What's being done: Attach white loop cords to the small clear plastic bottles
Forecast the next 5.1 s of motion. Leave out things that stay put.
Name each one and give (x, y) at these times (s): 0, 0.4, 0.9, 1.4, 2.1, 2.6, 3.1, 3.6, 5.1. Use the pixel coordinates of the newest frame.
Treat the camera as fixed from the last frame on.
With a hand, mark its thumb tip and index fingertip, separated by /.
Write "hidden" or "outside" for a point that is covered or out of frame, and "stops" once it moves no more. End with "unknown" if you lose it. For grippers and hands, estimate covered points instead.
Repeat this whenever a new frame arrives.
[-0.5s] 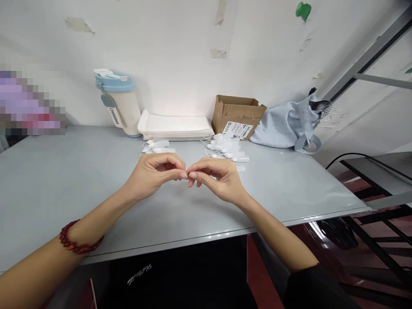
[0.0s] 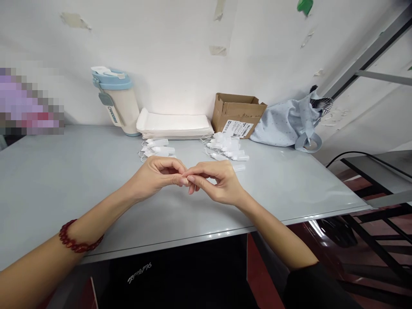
small clear plastic bottle with white cap: hidden hidden hidden (221, 155) (215, 158) (207, 156) (205, 157) (205, 157) (203, 160)
white loop cord: (185, 178) (185, 178) (188, 176) (185, 174) (179, 176) (185, 173) (177, 175) (178, 169) (180, 168)
left hand: (190, 182)/(185, 182) (191, 179)/(185, 183) (194, 179)/(188, 184) (187, 171)/(183, 174) (181, 176)/(174, 176) (190, 174)/(189, 175) (186, 172)/(185, 175) (184, 166)/(184, 161) (182, 164)/(185, 166)
right hand: (191, 178)/(182, 184) (191, 175)/(184, 182) (193, 170)/(190, 177) (219, 157)/(216, 156) (215, 161)/(211, 157) (205, 159)/(201, 154) (203, 159)/(199, 155) (203, 160)/(199, 156) (203, 160)/(196, 159)

